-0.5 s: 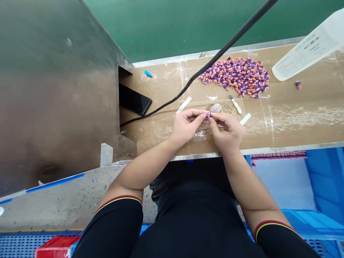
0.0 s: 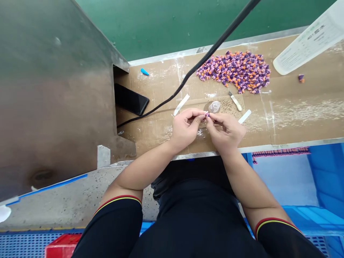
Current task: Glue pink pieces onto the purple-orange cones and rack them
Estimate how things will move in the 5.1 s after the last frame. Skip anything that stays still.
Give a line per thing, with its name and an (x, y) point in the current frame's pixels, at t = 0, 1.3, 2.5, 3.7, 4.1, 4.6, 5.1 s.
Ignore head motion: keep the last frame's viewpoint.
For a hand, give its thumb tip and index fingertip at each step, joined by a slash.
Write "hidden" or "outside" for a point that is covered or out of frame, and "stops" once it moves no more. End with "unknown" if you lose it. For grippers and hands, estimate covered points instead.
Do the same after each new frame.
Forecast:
purple-orange cone: (208, 115) (290, 133) (292, 126) (289, 126) (293, 128) (298, 126) (291, 124)
small pink piece: (206, 114) (282, 131) (289, 125) (285, 125) (288, 127) (290, 123) (280, 124)
left hand: (205, 115)/(208, 116) (209, 116)/(208, 106) (212, 114)/(208, 107) (205, 116)/(209, 111) (206, 116)/(209, 113) stops
right hand: (209, 116)/(206, 116) (277, 132)/(282, 134) (290, 127)/(289, 126) (287, 125)/(273, 125) (292, 128)/(278, 123) (293, 126)/(286, 127) (289, 129)/(278, 120)

